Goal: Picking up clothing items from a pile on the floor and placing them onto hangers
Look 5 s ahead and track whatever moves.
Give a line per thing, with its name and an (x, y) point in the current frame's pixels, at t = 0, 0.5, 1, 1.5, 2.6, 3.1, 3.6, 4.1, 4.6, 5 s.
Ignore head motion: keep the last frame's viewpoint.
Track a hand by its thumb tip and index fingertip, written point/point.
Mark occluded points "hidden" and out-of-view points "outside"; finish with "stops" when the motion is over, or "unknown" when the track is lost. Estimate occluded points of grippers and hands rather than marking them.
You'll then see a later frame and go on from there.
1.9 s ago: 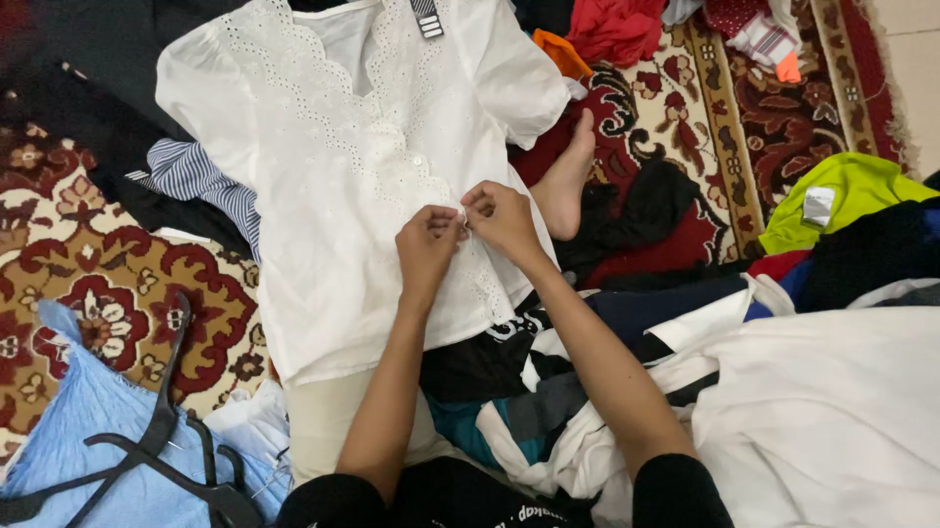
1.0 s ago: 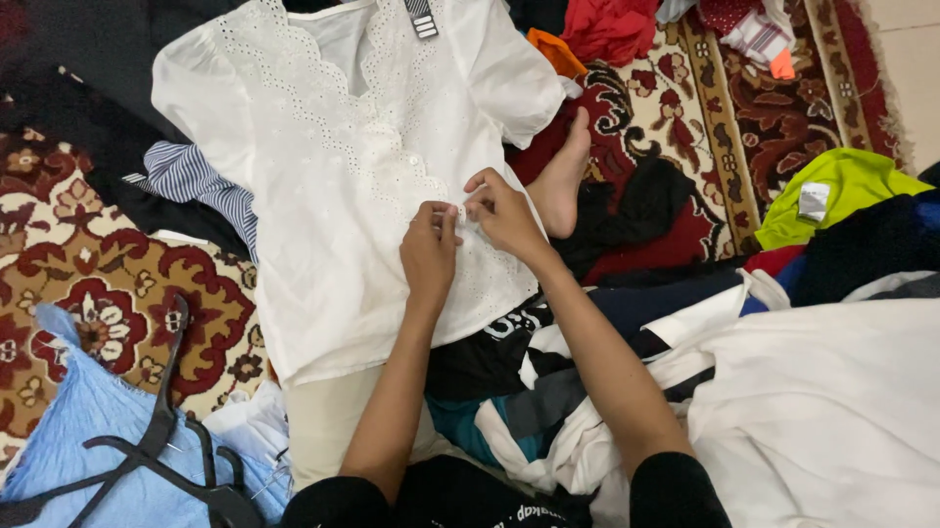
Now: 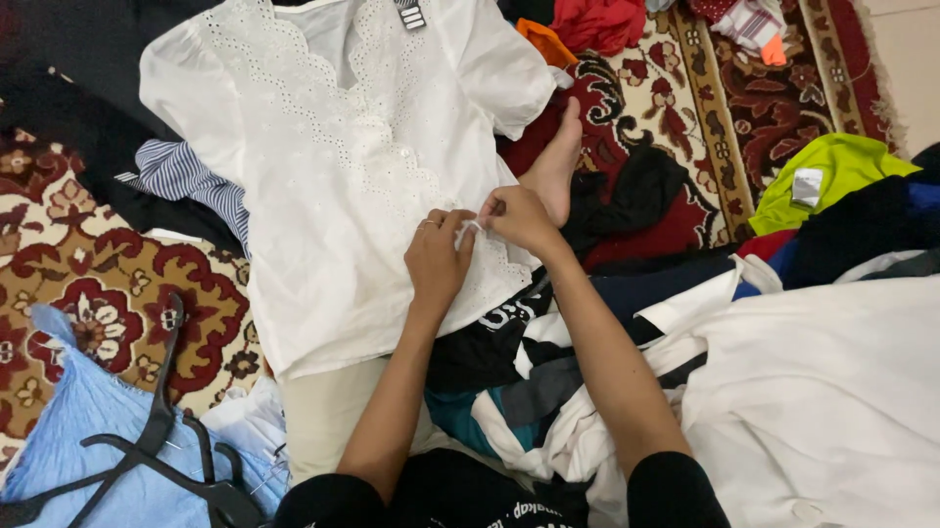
left hand: (469, 230)/(469, 218) (470, 221)/(465, 223) (475, 224)/(476, 221) (479, 225)/(473, 221) (467, 226)/(470, 225) (469, 228)/(465, 223) (471, 224)/(462, 221) (486, 250)/(489, 235) (472, 257)/(474, 257) (484, 249)/(478, 244)
right hand: (481, 226)/(482, 221) (482, 218)/(482, 207) (485, 219)/(488, 202) (485, 214)/(486, 198) (481, 222)/(484, 201) (479, 215)/(485, 201) (489, 214)/(486, 200) (509, 246)/(495, 244) (501, 250)/(497, 243) (497, 243)/(497, 236)

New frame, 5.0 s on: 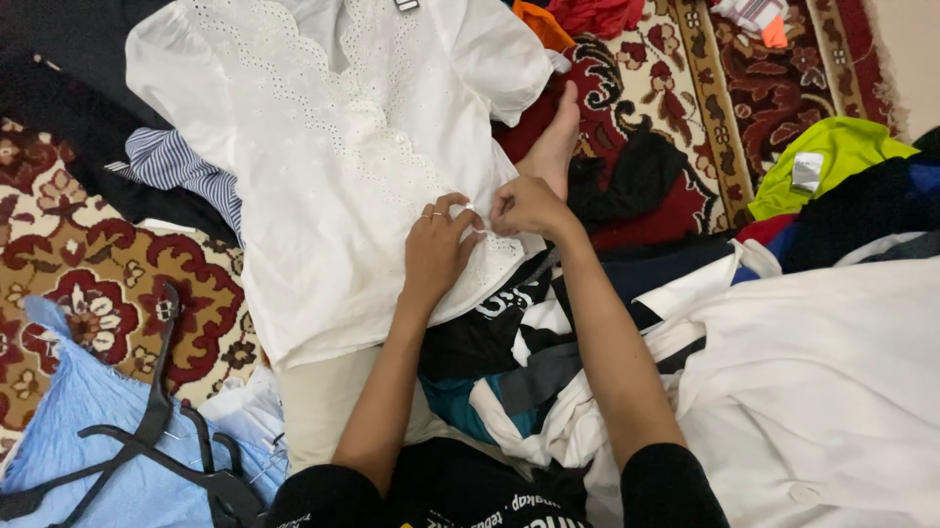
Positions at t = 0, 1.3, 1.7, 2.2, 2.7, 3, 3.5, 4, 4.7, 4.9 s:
left hand: (480, 235)/(474, 230) (478, 233)/(477, 228) (479, 230)/(473, 230) (515, 281)/(482, 223) (483, 229)/(473, 234) (484, 228)/(477, 226) (488, 234)/(480, 229) (504, 245)/(500, 237) stops
right hand: (493, 229)/(493, 222) (490, 234)/(490, 214) (494, 235)/(492, 216) (497, 223)/(494, 208) (520, 239)/(506, 241) (503, 242)/(504, 238) (518, 236)/(512, 232) (512, 238)/(510, 231) stops

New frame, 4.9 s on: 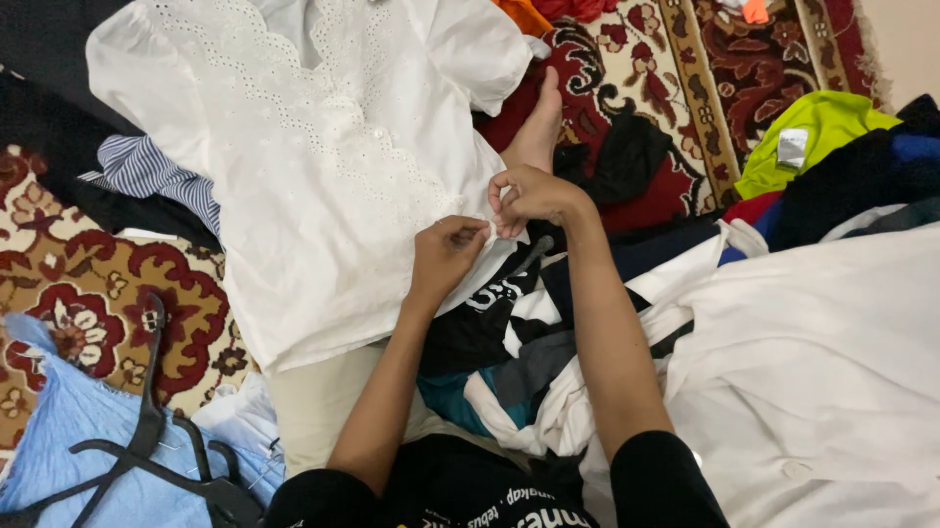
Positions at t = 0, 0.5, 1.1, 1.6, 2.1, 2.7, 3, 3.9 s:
white eyelet blouse on a hanger: (345, 148) (341, 147) (336, 150) (339, 157) (335, 150) (305, 158) (346, 206) (393, 257)
left hand: (490, 232)/(489, 227) (493, 238)/(484, 228) (489, 238)/(482, 233) (429, 205)/(427, 198) (236, 213)/(238, 221) (186, 221)/(174, 202) (253, 293)/(248, 294) (273, 157)/(246, 163)
right hand: (495, 225)/(495, 214) (493, 217)/(489, 205) (496, 230)/(491, 213) (511, 192)/(516, 184) (492, 140)/(489, 148) (504, 157)/(489, 129) (525, 233)/(519, 227) (500, 153)/(501, 125)

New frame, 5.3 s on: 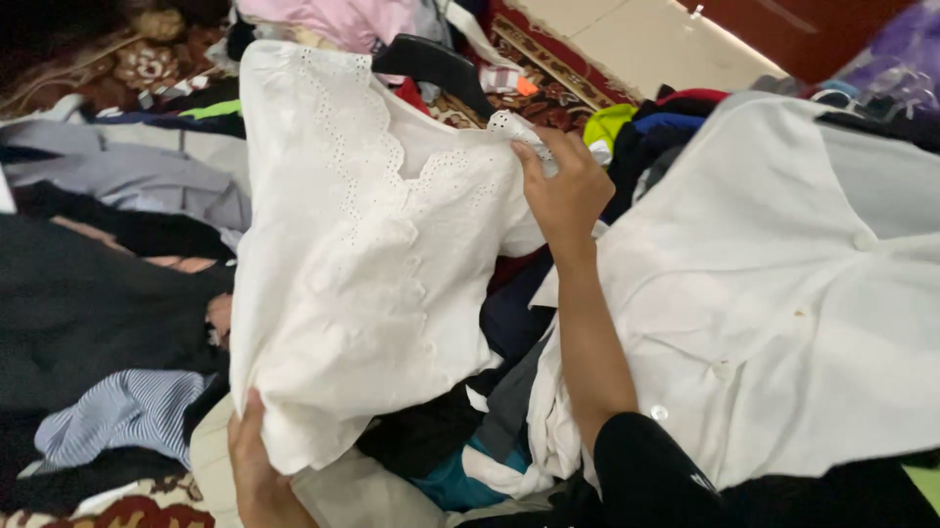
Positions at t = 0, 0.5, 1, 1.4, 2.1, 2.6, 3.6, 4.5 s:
white eyelet blouse on a hanger: (374, 257) (595, 320) (743, 367) (776, 311) (791, 320) (714, 277) stops
black buttoned top: hidden (348, 340) (348, 340) (348, 340) (348, 340) (348, 340) (330, 311) (323, 304)
left hand: (252, 390)/(259, 385) (401, 396)/(405, 369) (597, 477)/(599, 421) (609, 372)/(592, 317) (556, 344)/(545, 314) (417, 351)/(412, 332) (208, 403)/(183, 414) (215, 390)/(195, 372)
right hand: (517, 142)/(536, 131) (842, 271)/(866, 260) outside outside (695, 322)/(725, 284) (480, 335)/(473, 302) (398, 216)/(416, 208) (445, 234)/(422, 223)

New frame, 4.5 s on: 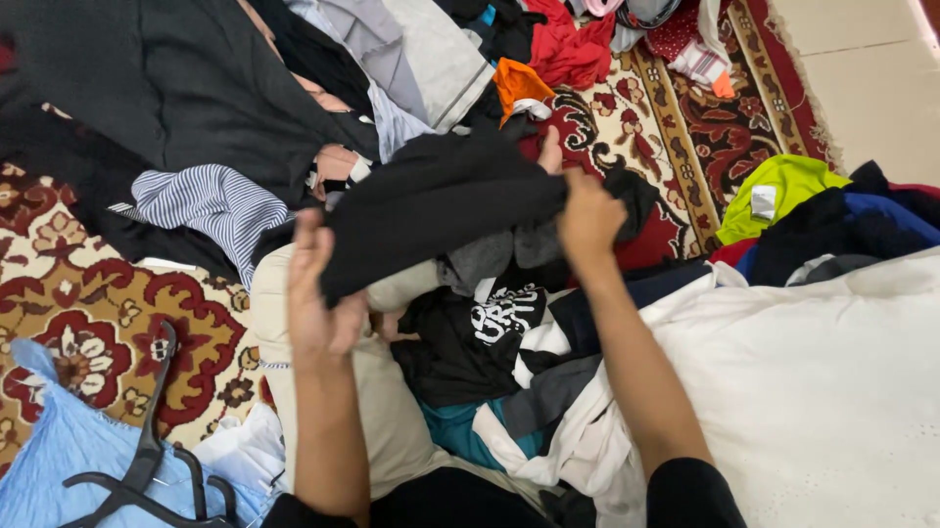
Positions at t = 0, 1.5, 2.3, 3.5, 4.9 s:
black buttoned top: (441, 205) (412, 237) (444, 327) (459, 311) (462, 289)
left hand: (324, 237)/(314, 211) (217, 269)/(231, 266) (284, 434)/(266, 399) (336, 200)/(338, 193) (363, 202)/(358, 201)
right hand: (582, 199)/(566, 175) (611, 237)/(607, 238) (582, 356)/(558, 344) (550, 255)/(552, 202) (532, 260)/(527, 227)

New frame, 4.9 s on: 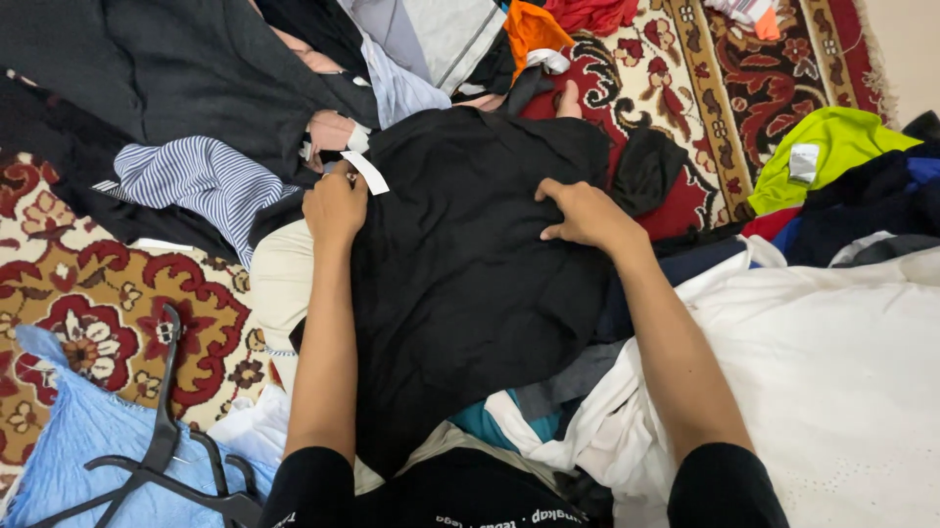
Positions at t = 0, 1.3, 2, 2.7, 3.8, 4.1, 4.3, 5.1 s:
black buttoned top: (470, 271) (445, 277) (445, 277) (445, 277) (470, 263) (471, 272) stops
black plastic hanger: (160, 443) (160, 443) (157, 450) (110, 354) (550, 74) (540, 97) (535, 107) (562, 133)
left hand: (360, 176)/(355, 174) (313, 302)/(300, 286) (187, 422)/(156, 427) (153, 364)/(99, 341) (381, 184)/(349, 179) (367, 214)/(363, 207) (381, 260)/(387, 254) (350, 164)/(358, 167)
right hand: (545, 239)/(540, 202) (502, 261)/(483, 235) (278, 369)/(260, 375) (246, 361)/(213, 357) (588, 108)/(591, 117) (582, 107)/(589, 133) (573, 116)/(582, 134) (586, 128)/(608, 133)

